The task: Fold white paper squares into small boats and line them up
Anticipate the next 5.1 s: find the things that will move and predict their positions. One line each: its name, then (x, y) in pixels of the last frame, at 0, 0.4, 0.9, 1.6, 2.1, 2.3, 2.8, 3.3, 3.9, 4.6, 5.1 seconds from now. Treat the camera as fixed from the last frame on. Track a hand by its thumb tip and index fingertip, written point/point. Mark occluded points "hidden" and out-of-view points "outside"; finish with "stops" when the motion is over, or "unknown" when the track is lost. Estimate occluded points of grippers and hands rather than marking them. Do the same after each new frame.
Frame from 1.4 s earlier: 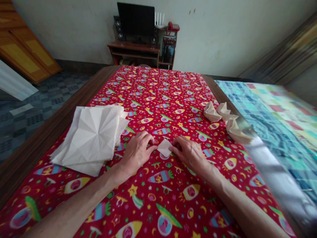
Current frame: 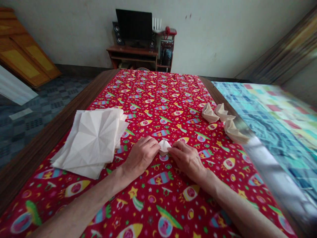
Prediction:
folded white paper boat: (164, 146) (163, 147) (164, 148) (164, 148) (164, 147) (164, 149) (167, 148) (166, 136) (165, 141) stops
left hand: (159, 150)/(159, 152) (159, 147)/(159, 150) (160, 145)/(157, 149) (157, 145)/(154, 148) (158, 140)/(158, 143) (163, 143)/(160, 145) (166, 143)/(167, 144) (153, 133)/(153, 135) (152, 138)/(157, 135) (167, 158)/(171, 144) (155, 156)/(160, 144)
right hand: (172, 152)/(168, 153) (169, 149)/(170, 152) (167, 146)/(171, 149) (170, 147)/(174, 149) (171, 147)/(174, 149) (171, 149)/(173, 150) (170, 144)/(170, 147) (180, 137)/(179, 140) (179, 139)/(178, 142) (172, 157)/(164, 145) (176, 157)/(170, 147)

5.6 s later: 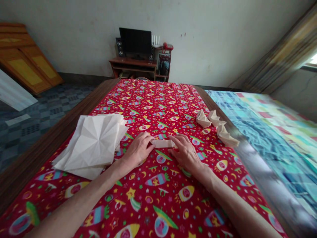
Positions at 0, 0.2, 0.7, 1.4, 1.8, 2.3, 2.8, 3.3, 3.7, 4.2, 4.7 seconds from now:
folded white paper boat: (162, 143) (162, 143) (163, 138) (163, 148) (165, 152) (167, 148) (164, 146) (174, 140) (234, 127) (231, 132) (233, 131)
left hand: (154, 144)/(155, 140) (154, 143)/(155, 142) (155, 136)/(154, 129) (160, 147)/(164, 144) (158, 151)/(164, 141) (166, 144)/(169, 143) (164, 143)/(165, 142) (162, 145)/(163, 139) (159, 146)/(164, 144) stops
right hand: (171, 148)/(168, 139) (172, 146)/(170, 142) (172, 147)/(173, 151) (166, 149)/(167, 149) (170, 150)/(173, 156) (170, 146)/(171, 153) (169, 149)/(166, 149) (180, 141)/(178, 143) (239, 126)/(238, 128) (237, 129)/(236, 132) (241, 130)/(239, 131)

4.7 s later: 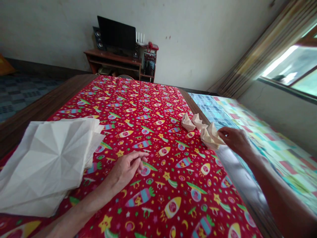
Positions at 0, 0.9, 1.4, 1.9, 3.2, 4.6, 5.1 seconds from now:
folded white paper boat: (214, 136) (209, 137) (206, 137) (206, 136) (210, 140) stops
creased white paper square: (57, 156) (57, 156) (57, 156) (57, 156) (57, 156) (58, 157) (92, 159)
left hand: (142, 158)/(148, 155) (143, 158)/(149, 157) (143, 158)/(149, 157) (143, 159)/(150, 158) (68, 186)/(76, 163) (49, 184)/(63, 163) (77, 189)/(101, 171)

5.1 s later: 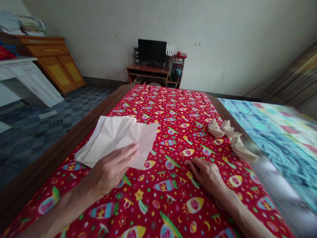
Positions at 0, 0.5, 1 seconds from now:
creased white paper square: (136, 143) (171, 158) (172, 162)
left hand: (127, 162)/(142, 153) (172, 178)/(180, 173) (154, 167)/(163, 164)
right hand: (189, 163)/(194, 170) (186, 174)/(179, 166) (191, 172)/(181, 168)

